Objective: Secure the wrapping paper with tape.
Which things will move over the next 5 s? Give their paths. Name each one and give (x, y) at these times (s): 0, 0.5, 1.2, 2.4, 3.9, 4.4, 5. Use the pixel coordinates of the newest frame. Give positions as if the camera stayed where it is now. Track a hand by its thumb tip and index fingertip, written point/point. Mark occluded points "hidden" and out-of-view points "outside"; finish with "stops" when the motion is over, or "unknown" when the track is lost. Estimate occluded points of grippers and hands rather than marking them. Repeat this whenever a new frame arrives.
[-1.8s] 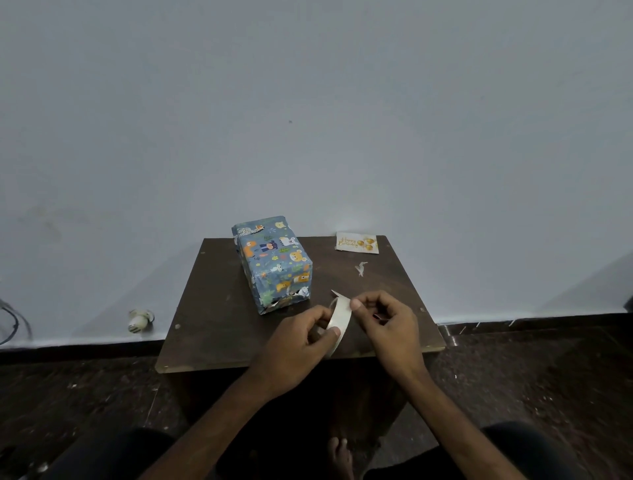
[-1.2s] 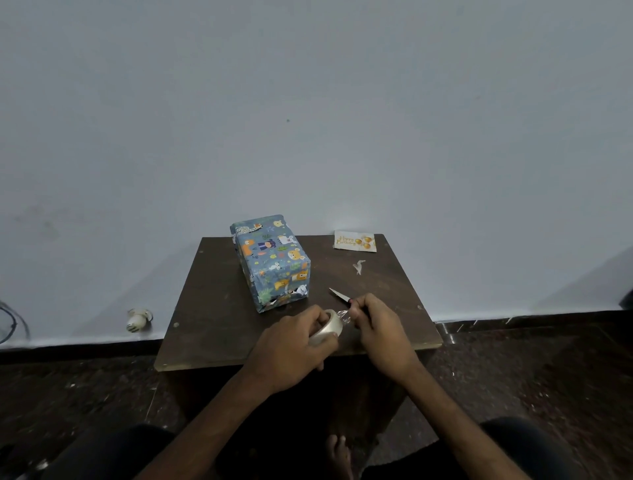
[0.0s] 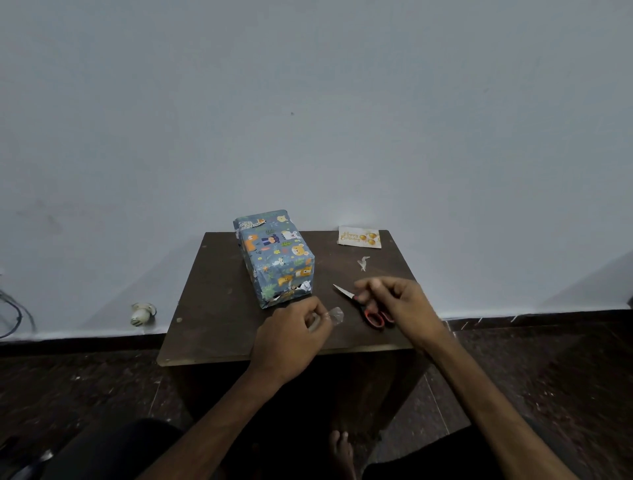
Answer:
roll of clear tape: (315, 323) (303, 315) (287, 305) (287, 301) (378, 271) (360, 284) (360, 284)
red and black scissors: (364, 306) (368, 305) (345, 326) (354, 312) (338, 309) stops
small piece of clear tape: hidden hidden hidden (329, 299) (329, 299) (329, 297) (326, 255)
left hand: (333, 313)/(325, 319) (320, 305)/(320, 316) (311, 298)/(314, 308) (305, 294)/(311, 301) (273, 260)/(256, 227) (271, 318)/(268, 247) (284, 284)/(271, 237)
right hand: (370, 282)/(357, 290) (375, 309)/(383, 299) (366, 350)/(356, 342) (364, 317)/(370, 316) (379, 293)/(380, 284) (339, 294)/(347, 302) (322, 256)/(321, 263)

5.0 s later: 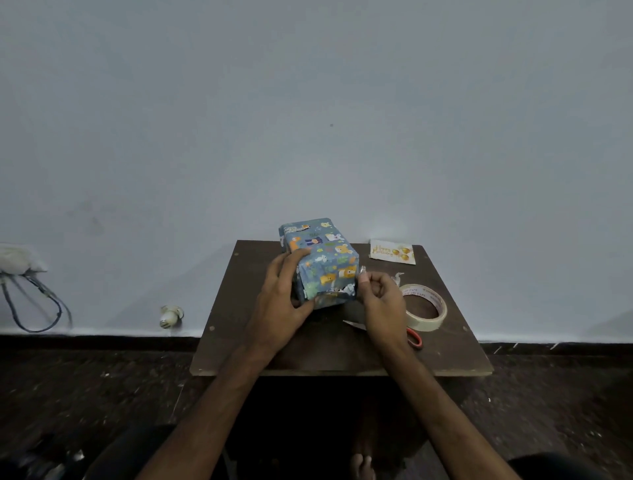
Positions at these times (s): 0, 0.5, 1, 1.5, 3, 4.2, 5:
gift box wrapped in blue patterned paper: (319, 261) (318, 235) (292, 251) (289, 246) (299, 252) (298, 272) (302, 266)
roll of clear tape: (420, 307) (420, 307) (420, 307) (420, 307) (420, 307) (420, 303) (355, 296)
small piece of clear tape: (363, 270) (382, 210) (330, 225) (298, 254) (313, 270) hidden hidden
left hand: (318, 297)/(308, 249) (325, 308)/(312, 218) (322, 290)/(289, 235) (321, 286)/(294, 236) (327, 297)/(308, 245) (331, 330)/(322, 278) (356, 299)/(357, 306)
right hand: (360, 271)/(357, 278) (383, 207)/(381, 222) (337, 224)/(340, 223) (315, 262)/(307, 252) (320, 269)/(322, 262) (403, 311)/(411, 302) (359, 322)/(355, 317)

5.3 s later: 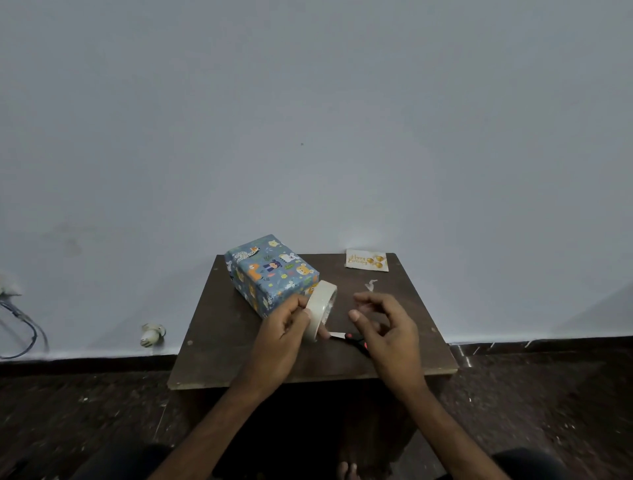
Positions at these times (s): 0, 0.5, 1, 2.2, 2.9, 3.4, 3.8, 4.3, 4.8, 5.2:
roll of clear tape: (319, 310) (329, 320) (325, 337) (321, 338) (305, 327) (305, 328) (305, 328) (305, 342) (298, 347) (303, 349)
red and black scissors: (354, 340) (354, 340) hidden (357, 339) (362, 350) (340, 346) (339, 344) (340, 346) (340, 341) (368, 331)
small piece of clear tape: hidden hidden hidden hidden hidden hidden hidden hidden (321, 318) (344, 320)
left hand: (309, 310)/(319, 317) (323, 319)/(329, 326) (332, 339)/(330, 326) (333, 324)/(334, 334) (321, 313)/(321, 323) (320, 316)/(320, 306) (318, 317)/(308, 300) (318, 321)/(310, 300) (314, 317)/(303, 297) (316, 318)/(306, 302)
right hand: (352, 313)/(354, 301) (334, 319)/(343, 308) (348, 325)/(351, 330) (369, 342)/(366, 333) (384, 379)/(370, 369) (358, 372)/(346, 365) (357, 368)/(347, 365) (348, 373)/(354, 375) (348, 363)/(353, 363) (374, 335)/(383, 329)

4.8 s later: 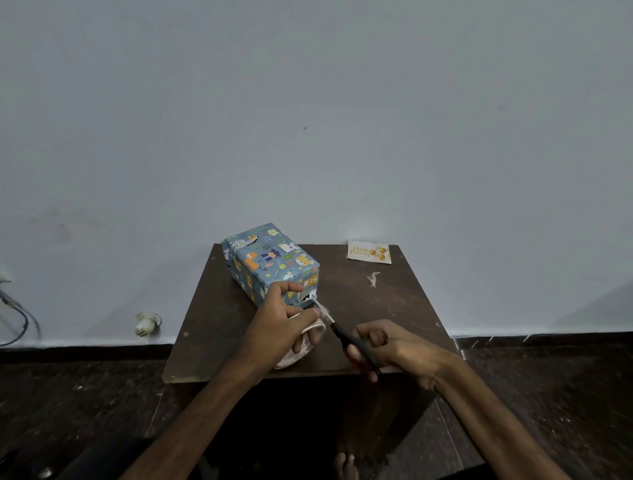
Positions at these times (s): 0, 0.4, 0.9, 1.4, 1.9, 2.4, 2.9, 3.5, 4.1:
gift box wrapped in blue patterned paper: (271, 265) (271, 265) (271, 265) (271, 265) (271, 265) (271, 265) (275, 267) (284, 249) (246, 262)
roll of clear tape: (300, 342) (304, 344) (310, 335) (319, 341) (356, 282) (399, 297) stops
red and black scissors: (344, 336) (372, 325) (368, 326) (363, 327) (356, 329) stops
small piece of clear tape: (324, 312) (347, 313) (346, 315) (345, 317) (345, 319) (345, 319) (344, 317) (332, 246) (287, 235)
left hand: (317, 310)/(305, 289) (318, 311)/(308, 295) (330, 312)/(314, 296) (320, 304)/(317, 291) (305, 252)/(307, 257) (301, 335)/(289, 263) (290, 309)/(285, 263) (290, 275)/(270, 230) (280, 267)/(270, 244)
right hand: (352, 360)/(357, 359) (378, 329)/(386, 324) (337, 312)/(334, 317) (346, 306)/(342, 311) (362, 313)/(360, 303) (350, 308)/(363, 309) (347, 304)/(351, 310) (335, 239)/(339, 237) (301, 239)/(302, 234)

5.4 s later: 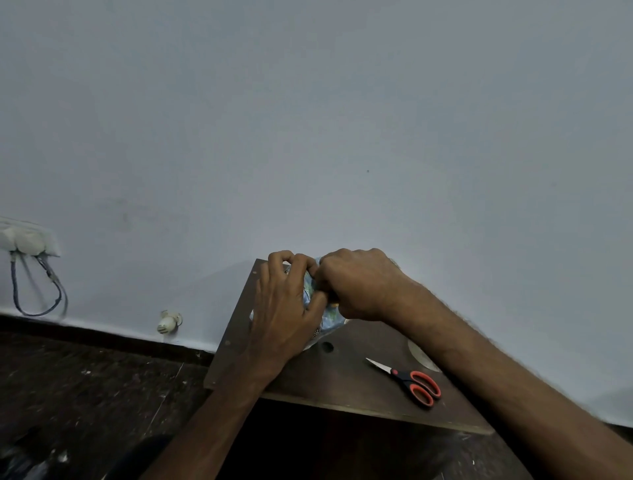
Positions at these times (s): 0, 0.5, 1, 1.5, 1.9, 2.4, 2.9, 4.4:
gift box wrapped in blue patterned paper: (311, 302) (298, 298) (320, 298) (333, 300) (366, 297) (369, 293) (370, 284) (341, 290)
left hand: (322, 287)/(312, 269) (300, 278)/(296, 269) (299, 279)/(290, 257) (293, 257)/(324, 275) (352, 328)/(329, 259) (358, 332)/(333, 261) (337, 293)/(307, 246) (304, 278)/(308, 266)
right hand: (333, 288)/(321, 280) (315, 308)/(303, 279) (361, 272)/(356, 251) (341, 350)/(349, 293) (367, 306)/(376, 267) (349, 309)/(373, 258) (407, 279)/(394, 277) (374, 288)/(367, 284)

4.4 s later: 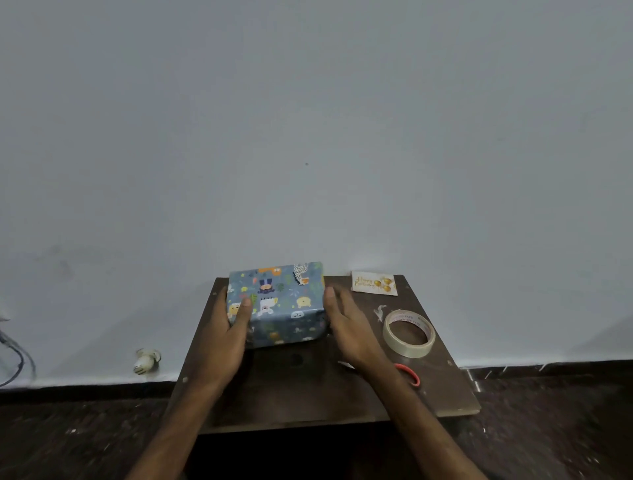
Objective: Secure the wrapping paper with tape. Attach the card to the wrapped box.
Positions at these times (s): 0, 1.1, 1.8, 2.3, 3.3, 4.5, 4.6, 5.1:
gift box wrapped in blue patterned paper: (279, 303) (290, 305) (290, 305) (290, 305) (285, 304) (283, 301) (288, 305) (292, 307)
roll of clear tape: (408, 333) (376, 327) (381, 311) (424, 337) (417, 332) stops
white and gold birthday card: (374, 283) (374, 283) (374, 283) (374, 283) (373, 255) (341, 268) (337, 271) (348, 262)
left hand: (249, 295)/(252, 281) (363, 325)/(356, 310) (395, 331)/(395, 331) (277, 279)/(275, 266) (265, 291)/(252, 276) (258, 269)/(268, 289) (261, 267)/(276, 293) (242, 271)/(275, 302)
right hand: (326, 289)/(324, 284) (385, 307)/(379, 298) (385, 314)/(380, 320) (424, 362)/(424, 349) (392, 252)/(391, 258) (356, 265)/(353, 251) (357, 268)/(355, 255) (347, 268)/(339, 257)

